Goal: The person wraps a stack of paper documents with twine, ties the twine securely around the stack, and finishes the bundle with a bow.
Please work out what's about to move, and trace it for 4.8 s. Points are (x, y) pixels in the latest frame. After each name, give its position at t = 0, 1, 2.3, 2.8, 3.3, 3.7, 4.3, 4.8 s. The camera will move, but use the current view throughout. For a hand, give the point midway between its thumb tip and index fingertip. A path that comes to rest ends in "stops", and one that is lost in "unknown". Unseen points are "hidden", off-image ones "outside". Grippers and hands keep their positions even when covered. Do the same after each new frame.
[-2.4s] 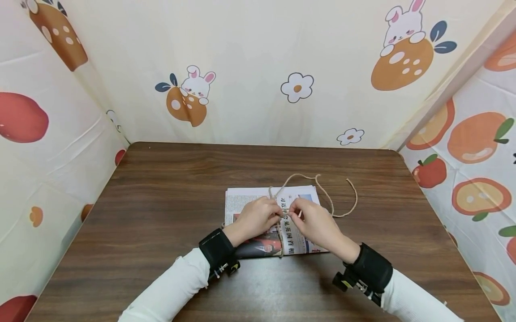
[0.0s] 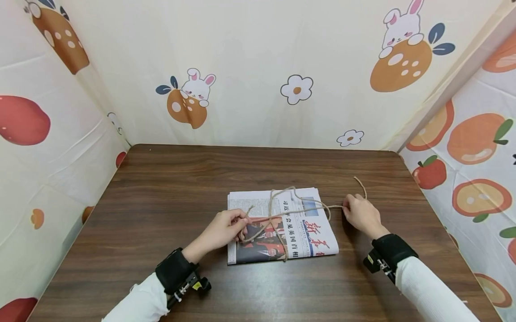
brown twine: (281, 214) (281, 211) (283, 207) (282, 205) (286, 203) (287, 202) (287, 203) (290, 205)
left hand: (248, 225) (261, 225) (264, 241) (253, 251) (243, 234) (241, 223) (255, 234) (241, 228)
right hand: (347, 209) (322, 207) (318, 198) (322, 196) (329, 205) (322, 211) (308, 213) (316, 216)

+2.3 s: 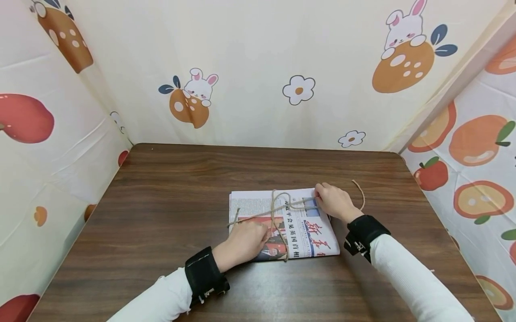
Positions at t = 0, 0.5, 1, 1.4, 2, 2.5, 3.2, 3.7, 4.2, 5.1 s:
brown twine: (284, 207) (283, 205) (287, 203) (288, 202) (288, 203) (291, 205) (293, 206) (293, 208) (289, 214) (287, 217)
left hand: (265, 240) (254, 250) (245, 233) (242, 223) (256, 234) (242, 228) (239, 229) (239, 219) (240, 207) (248, 211)
right hand: (320, 198) (323, 196) (330, 205) (323, 211) (309, 213) (317, 216) (320, 217) (320, 221) (313, 234) (307, 227)

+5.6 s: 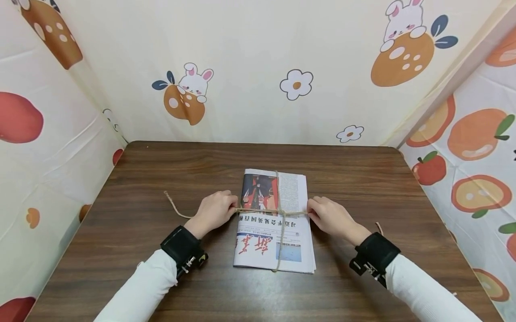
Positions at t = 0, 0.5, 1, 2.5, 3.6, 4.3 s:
left hand: (234, 211) (227, 213) (231, 212) (240, 210) (255, 206) (252, 210)
right hand: (311, 216) (311, 213) (308, 212) (302, 212) (318, 197) (297, 184)

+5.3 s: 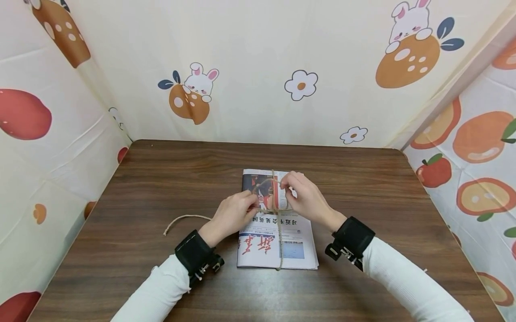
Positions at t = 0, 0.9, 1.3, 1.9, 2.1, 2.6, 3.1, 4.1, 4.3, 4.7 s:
left hand: (255, 211) (253, 211) (248, 209) (210, 199) (200, 191) (224, 161) (262, 158) (253, 201) (254, 204) (260, 208)
right hand: (284, 190) (283, 197) (282, 207) stops

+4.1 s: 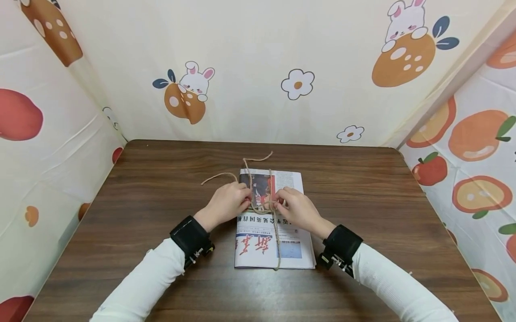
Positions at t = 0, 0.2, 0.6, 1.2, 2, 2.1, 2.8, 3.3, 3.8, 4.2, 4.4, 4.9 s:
left hand: (249, 201) (250, 204) (257, 208) (261, 210) (261, 205) (261, 205) (262, 205) stops
right hand: (276, 205) (277, 205) (279, 206) (276, 205) (271, 216) (270, 216) (269, 208) (269, 210) (270, 211) (271, 211) (273, 211) (277, 214)

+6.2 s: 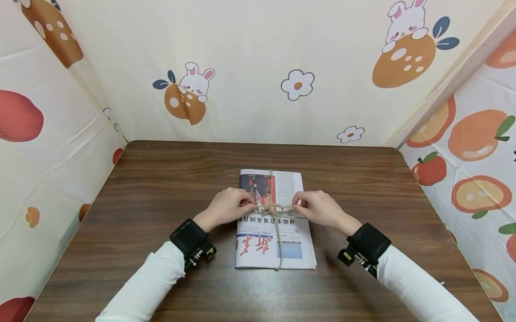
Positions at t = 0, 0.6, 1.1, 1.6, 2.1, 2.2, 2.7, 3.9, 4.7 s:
left hand: (254, 208) (245, 208) (235, 209) (229, 214) (227, 217) (228, 217) (232, 215) (253, 212) (258, 207)
right hand: (294, 208) (303, 207) (308, 205) (313, 207) (315, 207) (316, 208) (309, 210) (301, 209) (297, 195)

